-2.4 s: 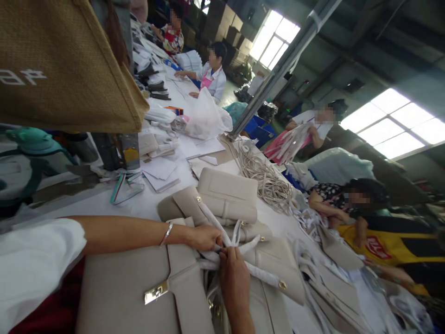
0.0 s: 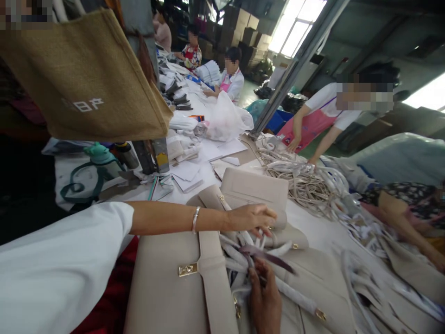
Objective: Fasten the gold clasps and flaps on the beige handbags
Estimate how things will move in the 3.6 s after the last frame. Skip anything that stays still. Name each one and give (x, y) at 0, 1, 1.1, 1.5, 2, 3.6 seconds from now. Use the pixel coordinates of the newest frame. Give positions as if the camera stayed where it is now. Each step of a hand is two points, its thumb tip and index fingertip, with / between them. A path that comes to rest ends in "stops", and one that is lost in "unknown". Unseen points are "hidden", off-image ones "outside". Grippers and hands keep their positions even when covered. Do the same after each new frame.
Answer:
mauve and black tie strap: (256, 253) (254, 257) (254, 257) (248, 253) (217, 246) (229, 235)
left hand: (270, 227)/(271, 225) (227, 261)/(230, 259) (227, 258)/(230, 256) (231, 260)/(233, 250) (234, 249)/(234, 253) (237, 201)/(220, 205)
right hand: (254, 272)/(257, 262) (259, 264)/(259, 269) (259, 263)/(258, 265) (249, 256)/(248, 254) (208, 262)/(205, 270) (245, 287)/(260, 270)

